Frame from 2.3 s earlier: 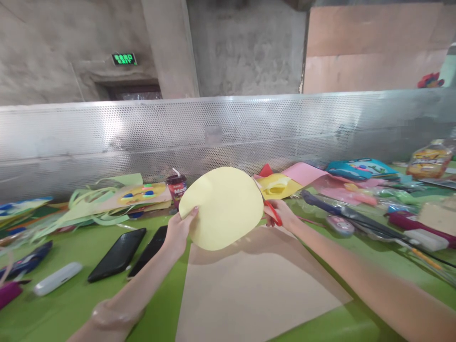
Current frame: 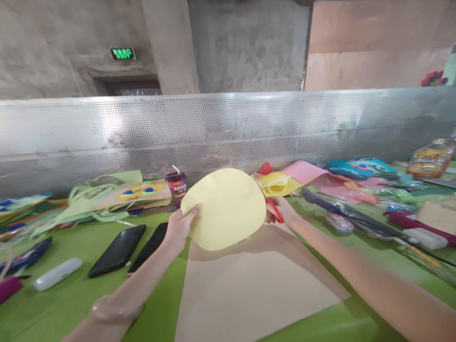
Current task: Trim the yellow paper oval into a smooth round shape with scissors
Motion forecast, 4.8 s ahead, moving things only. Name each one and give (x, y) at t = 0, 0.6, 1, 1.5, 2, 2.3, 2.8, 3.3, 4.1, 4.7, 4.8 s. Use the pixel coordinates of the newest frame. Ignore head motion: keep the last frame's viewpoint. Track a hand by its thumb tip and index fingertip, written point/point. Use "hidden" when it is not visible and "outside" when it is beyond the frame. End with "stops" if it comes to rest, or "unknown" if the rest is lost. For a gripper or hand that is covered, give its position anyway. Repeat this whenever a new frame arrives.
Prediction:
yellow paper oval: (224, 209) (223, 209) (222, 209) (222, 208) (222, 208) (222, 208) (222, 208) (221, 207) (239, 236) (233, 229) (234, 214)
red-handled scissors: (271, 207) (271, 207) (271, 206) (271, 206) (271, 206) (270, 206) (270, 205) (270, 199) (272, 197) (273, 195) (275, 190)
left hand: (200, 205)/(199, 204) (199, 205)/(199, 203) (199, 205)/(199, 204) (199, 205)/(199, 203) (199, 205)/(199, 203) (199, 205)/(198, 203) (199, 205)/(197, 203) (199, 205)/(198, 203) (214, 216)/(214, 213) (210, 211)/(211, 210) (211, 213)/(212, 212)

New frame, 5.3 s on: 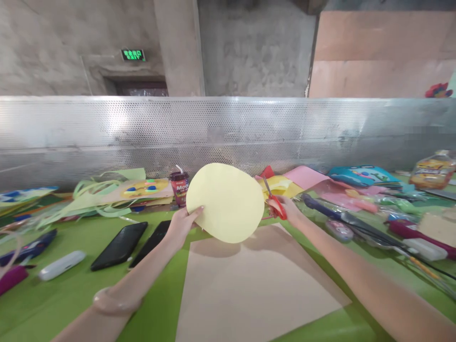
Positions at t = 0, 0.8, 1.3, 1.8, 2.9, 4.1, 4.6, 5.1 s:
right hand: (266, 200)/(271, 207) (266, 207)/(268, 211) stops

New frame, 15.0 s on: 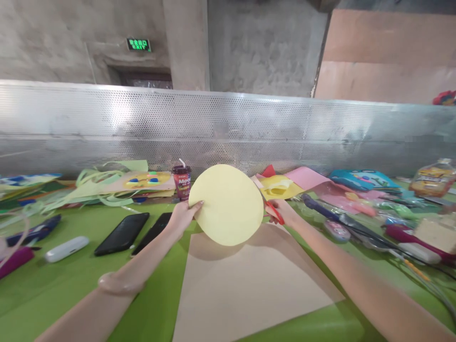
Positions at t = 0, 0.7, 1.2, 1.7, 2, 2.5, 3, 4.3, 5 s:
yellow paper oval: (226, 204) (225, 205) (227, 207) (227, 207) (227, 206) (225, 206) (225, 204) (228, 235) (227, 233)
left hand: (204, 202)/(203, 204) (204, 202)/(203, 204) (205, 203)/(204, 205) (205, 204)/(204, 205) (205, 204)/(204, 205) (204, 203)/(204, 205) (205, 201)/(205, 203) (211, 205)/(213, 204) (211, 205)/(212, 205)

